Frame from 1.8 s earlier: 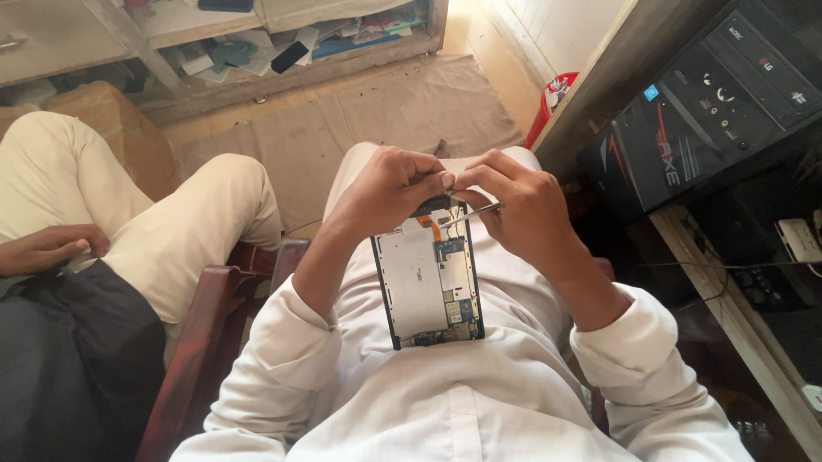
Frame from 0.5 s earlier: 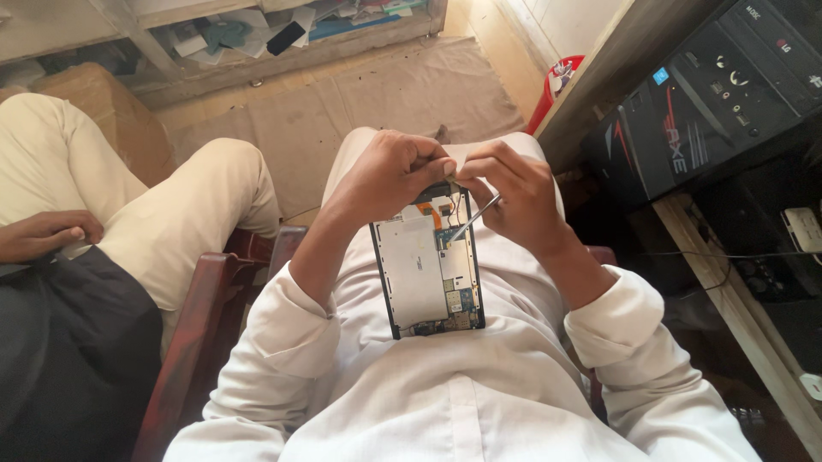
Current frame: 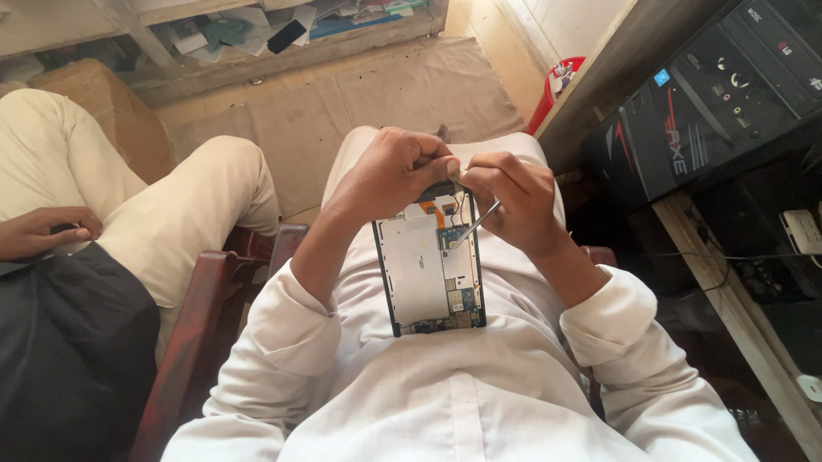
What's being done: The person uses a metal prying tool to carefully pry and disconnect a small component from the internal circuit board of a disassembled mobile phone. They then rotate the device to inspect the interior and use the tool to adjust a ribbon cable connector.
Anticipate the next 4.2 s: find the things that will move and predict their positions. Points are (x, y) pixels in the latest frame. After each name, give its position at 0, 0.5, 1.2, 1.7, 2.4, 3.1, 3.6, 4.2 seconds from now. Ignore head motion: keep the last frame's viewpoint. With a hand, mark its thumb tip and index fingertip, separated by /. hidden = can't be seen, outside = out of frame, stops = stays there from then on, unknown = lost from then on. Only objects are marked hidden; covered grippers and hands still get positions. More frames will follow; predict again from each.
metal prying tool: (477, 222) (473, 224) (504, 179) (508, 168) (507, 220) (514, 204) (514, 192) (494, 197)
left hand: (453, 164)/(446, 171) (454, 166)/(447, 172) (448, 159)/(447, 173) (453, 185)/(449, 177) (448, 167)/(456, 172) (447, 194)/(460, 161) (445, 195)/(461, 159) (442, 211)/(459, 172)
right hand: (461, 180)/(470, 178) (457, 189)/(465, 179) (465, 172)/(466, 165) (471, 165)/(470, 165) (468, 192)/(470, 188) (471, 213)/(471, 197) (473, 205)/(468, 191) (467, 215)/(472, 206)

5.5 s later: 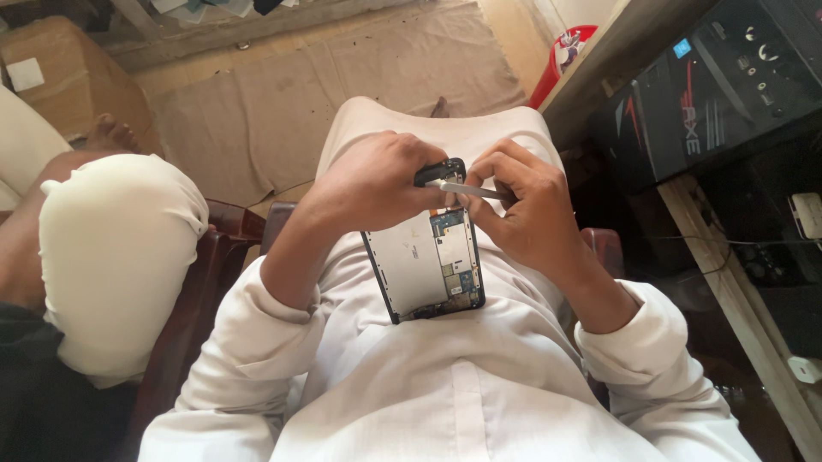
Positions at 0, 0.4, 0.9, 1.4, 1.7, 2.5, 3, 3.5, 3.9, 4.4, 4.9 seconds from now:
metal prying tool: (473, 191) (472, 190) (477, 191) (475, 208) (466, 215) (458, 218) (474, 210) (459, 210) (449, 221) (462, 226) (448, 221)

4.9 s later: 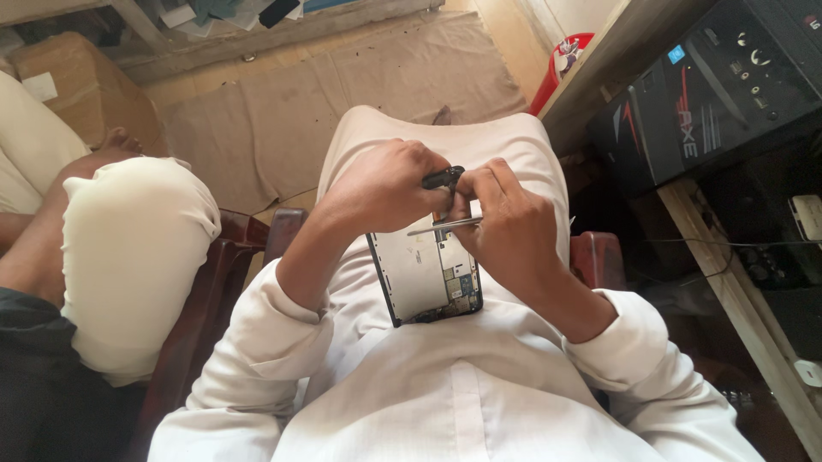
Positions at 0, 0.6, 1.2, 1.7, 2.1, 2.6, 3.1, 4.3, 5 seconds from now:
metal prying tool: (448, 226) (473, 217) (450, 224) (462, 212) (458, 228) (459, 220) stops

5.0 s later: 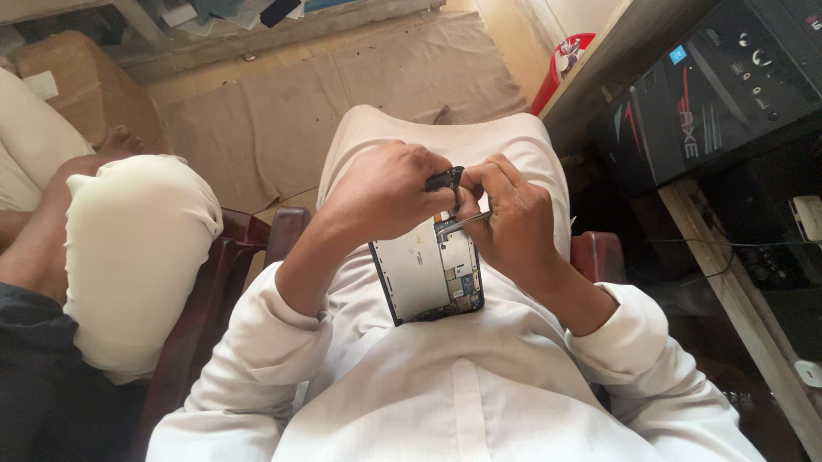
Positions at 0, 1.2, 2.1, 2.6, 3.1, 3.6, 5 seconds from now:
metal prying tool: (466, 222) (476, 205) (467, 209) (449, 212) (456, 210) (476, 211) (477, 196)

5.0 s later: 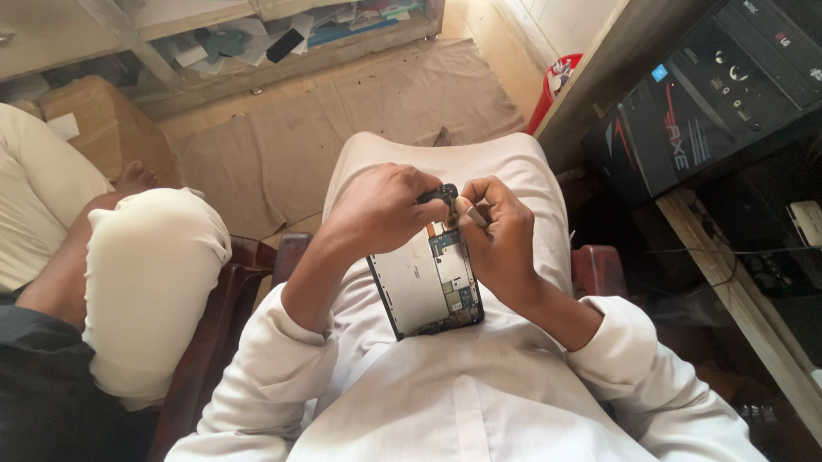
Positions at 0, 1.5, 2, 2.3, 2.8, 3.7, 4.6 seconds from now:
metal prying tool: (475, 214) (484, 210) (490, 204) (486, 202) (481, 210) (482, 224) (474, 204)
right hand: (460, 202)/(463, 204) (462, 206)/(471, 205) (456, 219)/(468, 214) (460, 210)/(470, 213) (456, 210)/(463, 184) (460, 212)/(467, 204) (467, 208)/(472, 213)

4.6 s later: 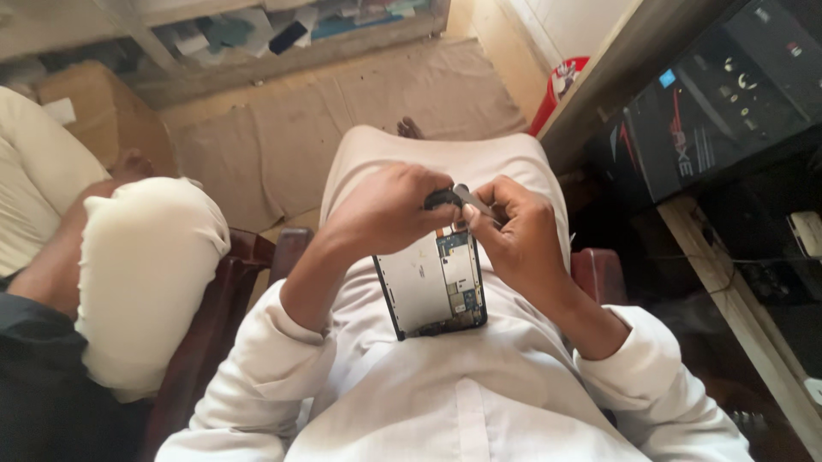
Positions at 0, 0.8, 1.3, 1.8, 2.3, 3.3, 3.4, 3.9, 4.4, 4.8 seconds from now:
left hand: (451, 217)/(435, 210) (451, 217)/(437, 213) (448, 217)/(430, 214) (449, 212)/(428, 211) (450, 210)/(429, 211) (448, 208)/(422, 207) (448, 208)/(422, 207) (447, 207)/(425, 207) (443, 205)/(447, 190) (437, 206)/(448, 171)
right hand: (470, 208)/(474, 213) (468, 208)/(471, 214) (469, 207)/(474, 210) (466, 210)/(475, 205) (467, 208)/(473, 206) (462, 203)/(456, 210) (461, 203)/(458, 209) (463, 205)/(463, 206) (455, 216)/(459, 206) (455, 215)/(456, 211)

